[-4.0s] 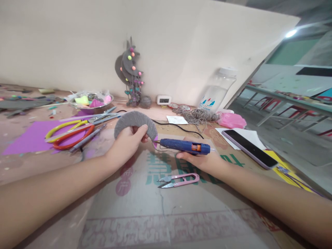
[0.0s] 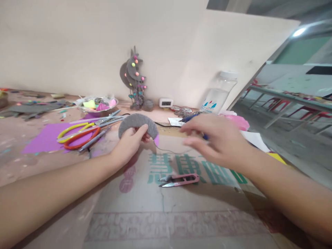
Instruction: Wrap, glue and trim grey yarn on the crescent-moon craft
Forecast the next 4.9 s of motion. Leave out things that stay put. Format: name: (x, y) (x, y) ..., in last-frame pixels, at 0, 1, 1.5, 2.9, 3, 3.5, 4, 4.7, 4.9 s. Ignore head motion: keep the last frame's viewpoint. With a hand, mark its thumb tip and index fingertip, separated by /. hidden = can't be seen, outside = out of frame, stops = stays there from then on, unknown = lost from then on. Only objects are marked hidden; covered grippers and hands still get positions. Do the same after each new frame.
grey yarn-wrapped crescent moon: (139, 121) (141, 122) (142, 122) (146, 125) (147, 125) (156, 120) (153, 121) (147, 121) (147, 121)
grey yarn strand: (169, 151) (169, 151) (160, 151) (167, 142) (168, 140) (173, 143) (171, 140) (168, 135) (167, 139)
left hand: (149, 125)/(151, 138) (152, 128)/(151, 142) (153, 129)/(151, 143) (157, 134)/(155, 146) (159, 134)/(157, 144) (162, 139)/(158, 138) (163, 151)/(170, 134) (156, 137)/(160, 135) (156, 137)/(160, 134)
right hand: (181, 143)/(181, 136) (171, 136)/(172, 134) (164, 156)/(162, 151) (169, 137)/(166, 142) (170, 134)/(166, 138) (170, 133)/(171, 138) (168, 133)/(168, 138) (171, 133)/(170, 132) (168, 139)/(169, 134)

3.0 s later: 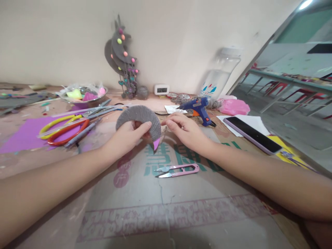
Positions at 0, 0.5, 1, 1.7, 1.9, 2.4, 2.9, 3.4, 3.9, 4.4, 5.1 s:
grey yarn-wrapped crescent moon: (139, 113) (149, 107) (147, 108) (139, 109) (139, 109) (139, 111) (138, 110) (139, 110) (140, 110) (136, 107) (137, 106)
grey yarn strand: (163, 129) (170, 131) (168, 127) (164, 123) (163, 127) (161, 131) (162, 130) (161, 133) (164, 130) (167, 128) (168, 129)
left hand: (153, 122)/(152, 133) (158, 127)/(153, 127) (159, 141)/(166, 121) (151, 126)/(155, 123) (150, 126)/(155, 123) (155, 135)/(158, 126) (157, 135)/(158, 125) (156, 136)/(157, 125) (159, 139)/(159, 125) (151, 130)/(155, 119) (146, 120)/(151, 117)
right hand: (166, 122)/(162, 127) (166, 121)/(167, 126) (164, 121)/(164, 127) (168, 120)/(166, 119) (164, 127)/(165, 122) (161, 135)/(161, 127) (164, 129)/(163, 130) (158, 137)/(157, 132) (160, 132)/(162, 134) (172, 117)/(172, 123) (170, 120)/(171, 127)

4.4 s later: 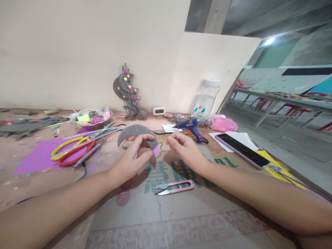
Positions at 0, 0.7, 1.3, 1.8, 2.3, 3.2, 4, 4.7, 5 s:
grey yarn-wrapped crescent moon: (137, 130) (138, 129) (140, 130) (140, 131) (137, 129) (140, 130) (139, 131) (143, 132) (145, 134)
left hand: (150, 149)/(153, 139) (145, 141)/(150, 138) (147, 144)/(152, 141) (147, 144)/(151, 142) (146, 140)/(148, 139) (146, 141)/(149, 140) (147, 142)/(150, 142) (149, 145)/(153, 145) (149, 148)/(154, 151)
right hand: (167, 138)/(167, 143) (165, 141)/(167, 146) (159, 149)/(159, 153) (160, 148)/(158, 152) (174, 129)/(177, 134) (169, 134)/(171, 141) (167, 138)/(167, 137) (169, 135)/(169, 145) (159, 144)/(162, 151)

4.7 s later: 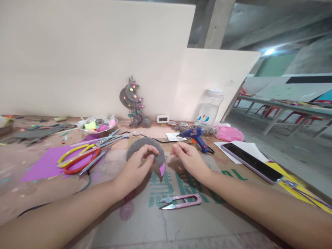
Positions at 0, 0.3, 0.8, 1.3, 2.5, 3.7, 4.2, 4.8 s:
grey yarn-wrapped crescent moon: (147, 142) (149, 144) (150, 142) (140, 139) stops
blue hot glue gun: (192, 133) (192, 133) (192, 133) (192, 133) (192, 133) (192, 133) (192, 133) (201, 127)
grey yarn strand: (170, 159) (167, 159) (164, 158) (160, 158) (161, 162) (160, 161) (159, 155) (159, 155)
left hand: (153, 155)/(157, 155) (154, 158)/(158, 161) (159, 154)/(155, 163) (151, 145)/(148, 159) (153, 147)/(150, 160) (152, 146)/(148, 159) (151, 145)/(148, 160) (150, 147)/(146, 162)
right hand: (173, 145)/(173, 155) (163, 154)/(166, 161) (165, 152)/(164, 158) (163, 159)/(161, 158) (162, 159)/(162, 163) (164, 159)/(162, 159) (197, 141)/(211, 145) (195, 133)/(197, 140)

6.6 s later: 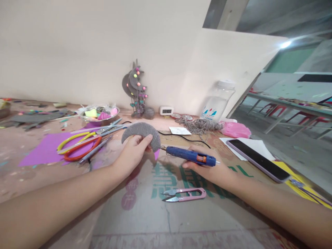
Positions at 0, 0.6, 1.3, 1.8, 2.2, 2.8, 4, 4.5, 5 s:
grey yarn-wrapped crescent moon: (142, 129) (141, 129) (141, 129) (142, 129) (144, 129) (145, 129) (149, 131) (150, 130) (150, 135)
blue hot glue gun: (191, 156) (192, 156) (194, 154) (200, 126) stops
grey yarn strand: (163, 147) (163, 147) (163, 147) (163, 147) (163, 147) (166, 151) (172, 146) (175, 135) (161, 146)
right hand: (182, 163)/(190, 162) (183, 163)/(190, 162) (186, 161)/(193, 161) (193, 130)/(194, 128) (208, 120)/(215, 109) (163, 159)/(166, 162) (180, 135)/(174, 137) (186, 122)/(182, 125) (162, 145)/(163, 144)

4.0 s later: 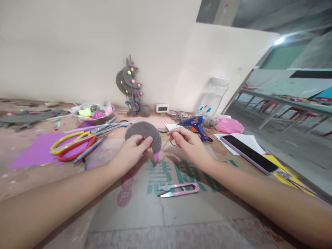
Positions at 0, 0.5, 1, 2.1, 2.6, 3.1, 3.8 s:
blue hot glue gun: (193, 123) (193, 123) (193, 123) (193, 123) (203, 117) (190, 148) (186, 151)
grey yarn strand: (167, 142) (169, 131) (156, 144) hidden hidden (159, 153) (159, 153)
left hand: (154, 137)/(148, 149) (154, 137)/(148, 150) (155, 140)/(154, 145) (150, 136)/(147, 148) stops
right hand: (174, 132)/(168, 134) (180, 119)/(176, 122) (157, 143)/(158, 141) (199, 128)/(204, 123) (197, 125)/(197, 130) (181, 156)/(185, 154) (178, 159)/(183, 157)

